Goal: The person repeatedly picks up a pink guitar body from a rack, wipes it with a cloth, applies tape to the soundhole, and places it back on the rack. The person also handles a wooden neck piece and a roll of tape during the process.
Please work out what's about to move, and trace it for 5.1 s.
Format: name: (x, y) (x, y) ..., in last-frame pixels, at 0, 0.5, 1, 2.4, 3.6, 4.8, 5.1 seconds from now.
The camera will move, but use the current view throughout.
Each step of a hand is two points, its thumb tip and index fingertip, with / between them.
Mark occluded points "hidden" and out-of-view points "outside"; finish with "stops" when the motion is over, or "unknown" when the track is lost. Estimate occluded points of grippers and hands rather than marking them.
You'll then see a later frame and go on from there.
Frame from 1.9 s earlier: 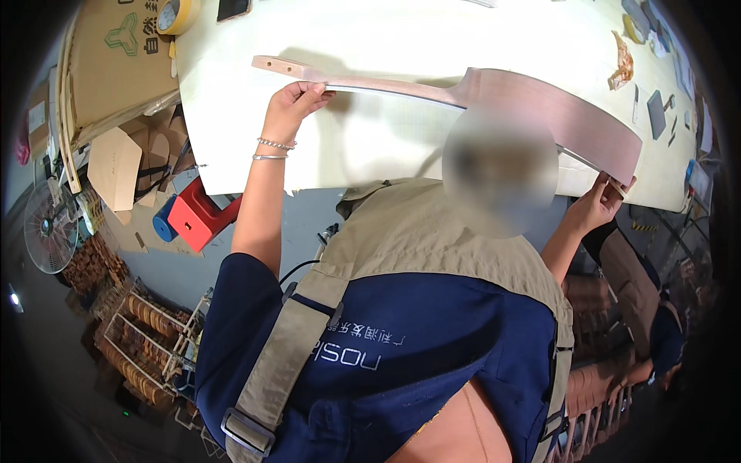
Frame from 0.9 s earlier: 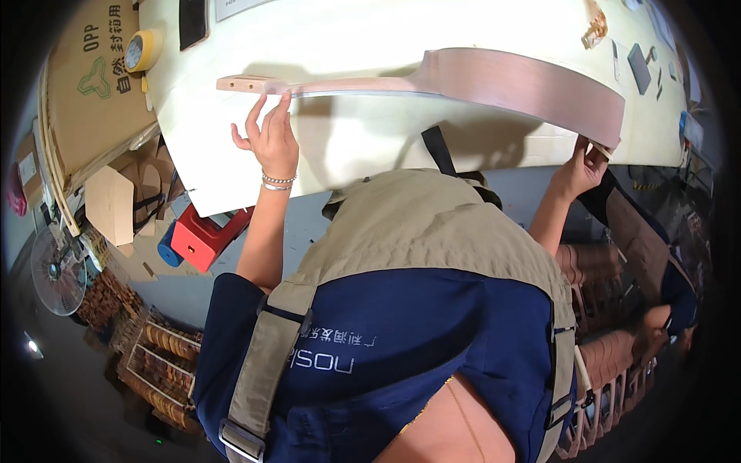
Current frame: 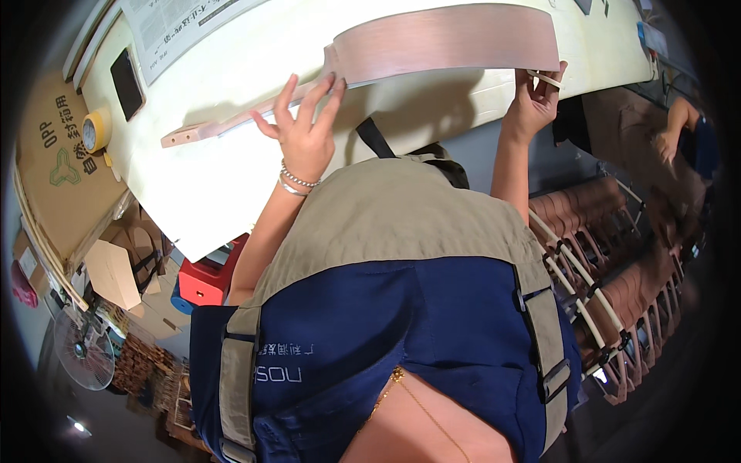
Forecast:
pink wooden ukulele with drilled headstock: (370, 52) (377, 49) (455, 21) (159, 293) (137, 318) (105, 285) (241, 120)
thin white masking tape roll: (546, 79) (525, 76) (524, 70) (612, 212) (671, 277) (219, 171) (342, 77)
left hand: (315, 113)/(338, 89) (348, 95)/(355, 95) (434, 61)/outside (217, 266)/(209, 300) (232, 290)/(248, 304) (174, 288)/(164, 310) (281, 153)/(254, 151)
right hand: (518, 69)/(560, 64) (496, 64)/(535, 60) (480, 56)/(540, 62) unknown

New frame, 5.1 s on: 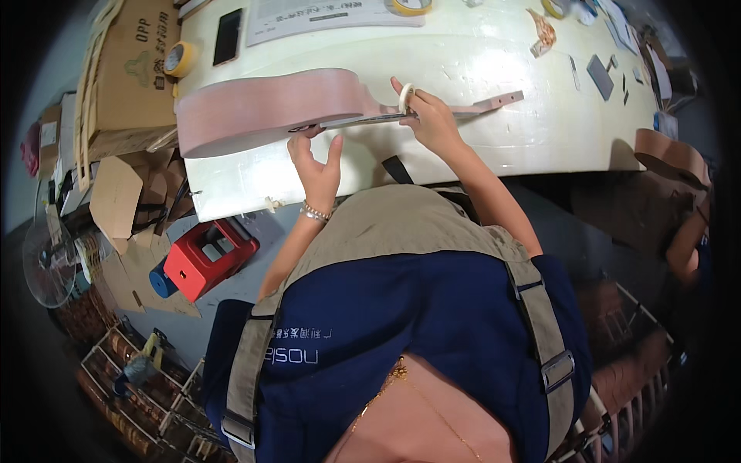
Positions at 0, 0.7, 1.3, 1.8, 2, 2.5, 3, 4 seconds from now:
pink wooden ukulele with drilled headstock: (318, 98) (336, 99) (340, 98) (342, 105) (341, 107) (338, 107) (338, 104) (324, 89)
thin white masking tape roll: (405, 98) (426, 106) (423, 107) (529, 115) (527, 117) (525, 117) (525, 114) (519, 145)
left hand: (338, 138)/(316, 129) (335, 140)/(330, 130) (327, 135)/(328, 128) (321, 144)/(323, 132) (333, 147)/(340, 128) (358, 149)/(370, 118) (413, 143)/(433, 112) (467, 111)/(460, 109)
right hand: (405, 119)/(392, 79) (402, 110)/(416, 80) (403, 112)/(421, 83) (512, 113)/(532, 102) (510, 115)/(529, 103) (506, 115)/(526, 103) (503, 115)/(522, 100) (499, 134)/(512, 134)

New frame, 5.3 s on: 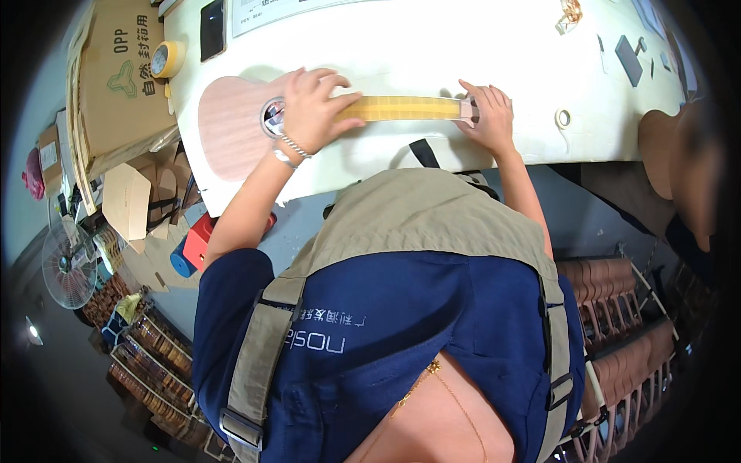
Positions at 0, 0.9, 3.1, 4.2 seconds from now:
pink wooden ukulele with drilled headstock: (284, 116) (305, 113) (412, 312) (346, 300)
left hand: (360, 120)/(359, 94) (297, 131)/(298, 103) (402, 206)/(403, 200) (377, 222)/(382, 206)
right hand: (460, 118)/(462, 82) (472, 118)/(467, 84) (420, 305)/(422, 303) (332, 328)/(332, 326)

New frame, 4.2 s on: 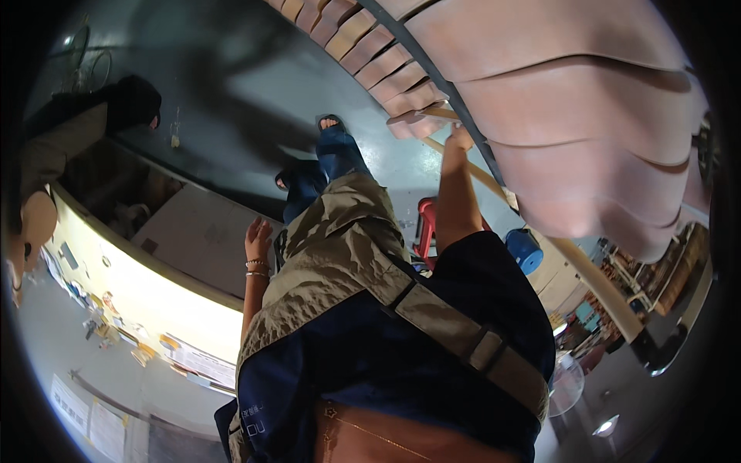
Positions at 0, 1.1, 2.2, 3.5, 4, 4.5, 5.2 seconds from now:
pink wooden ukulele with slotted headstock: hidden (428, 115) (151, 350) (206, 363) stops
wide yellow tape roll: (169, 348) (169, 348) (169, 348) (151, 333) (165, 348) (173, 337) (170, 346)
newspaper sheet: (203, 362) (203, 362) (203, 362) (204, 357) (208, 358) (199, 357) (190, 381)
left hand: (264, 222)/(259, 217) (290, 229)/(284, 224) (209, 348)/(202, 329) (186, 334)/(188, 335) (188, 335)/(191, 335) (209, 365)/(207, 359) (183, 363)/(191, 363)
right hand: (471, 115)/(473, 114) (455, 99)/(462, 93) (45, 219)/(62, 219) (153, 328)/(152, 325) (166, 340)/(163, 340) (177, 326)/(173, 333) (171, 373)/(170, 372)

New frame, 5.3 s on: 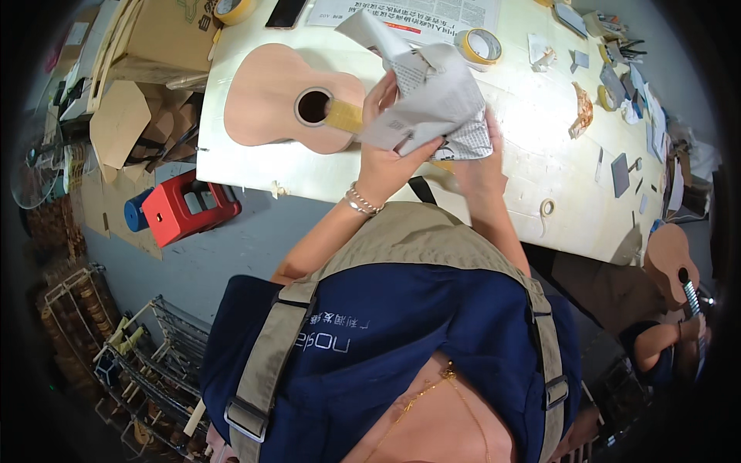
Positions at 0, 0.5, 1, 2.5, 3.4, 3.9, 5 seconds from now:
pink wooden ukulele with slotted headstock: (330, 111) (330, 131) (339, 113) (336, 114) (373, 80) (475, 134) (479, 142)
thin white masking tape roll: (548, 206) (548, 206) (548, 206) (548, 206) (546, 203) (531, 241) (580, 248)
newspaper sheet: (428, 98) (312, 109) (322, 105) (326, 106) hidden hidden hidden
left hand: (440, 145)/(407, 93) (320, 130)/(311, 92) (311, 97)/(319, 61) (317, 126)/(315, 117) outside (397, 108)/(408, 124) (338, 120)/(337, 121)
right hand: (471, 116)/(465, 107) (417, 154)/(417, 138) (433, 133)/(432, 129) (432, 133)/(429, 129) (539, 203)/(543, 204) (517, 239)/(523, 227) (569, 235)/(589, 233)

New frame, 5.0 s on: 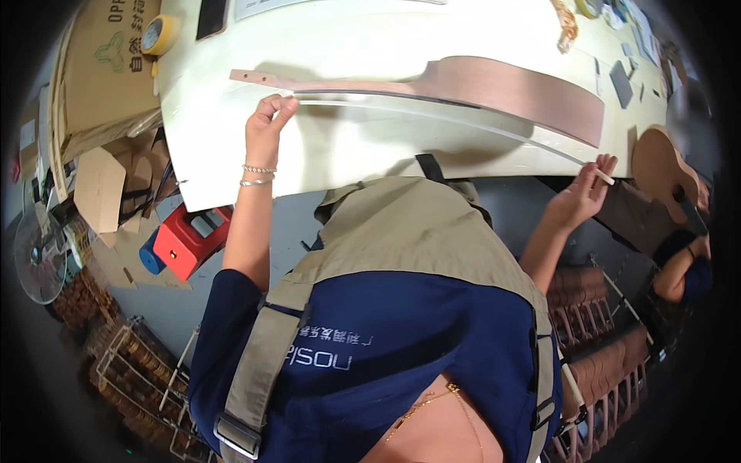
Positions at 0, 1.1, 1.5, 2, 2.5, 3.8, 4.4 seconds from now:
pink wooden ukulele with slotted headstock: (463, 81) (459, 85) (459, 86) (459, 84) (459, 82) outside outside
thin white masking tape roll: (603, 176) (592, 163) (587, 160) (586, 158) (583, 156) (685, 165) (687, 185)
left hand: (301, 105)/(300, 107) (291, 99)/(289, 92) (299, 113)/(306, 91) (373, 112)/(391, 95) (401, 108)/(419, 101) unknown
right hand: (589, 163)/(608, 157) (580, 154)/(601, 152) (575, 151)/(598, 150) (573, 148)/(597, 149) (569, 142)/(593, 148) unknown

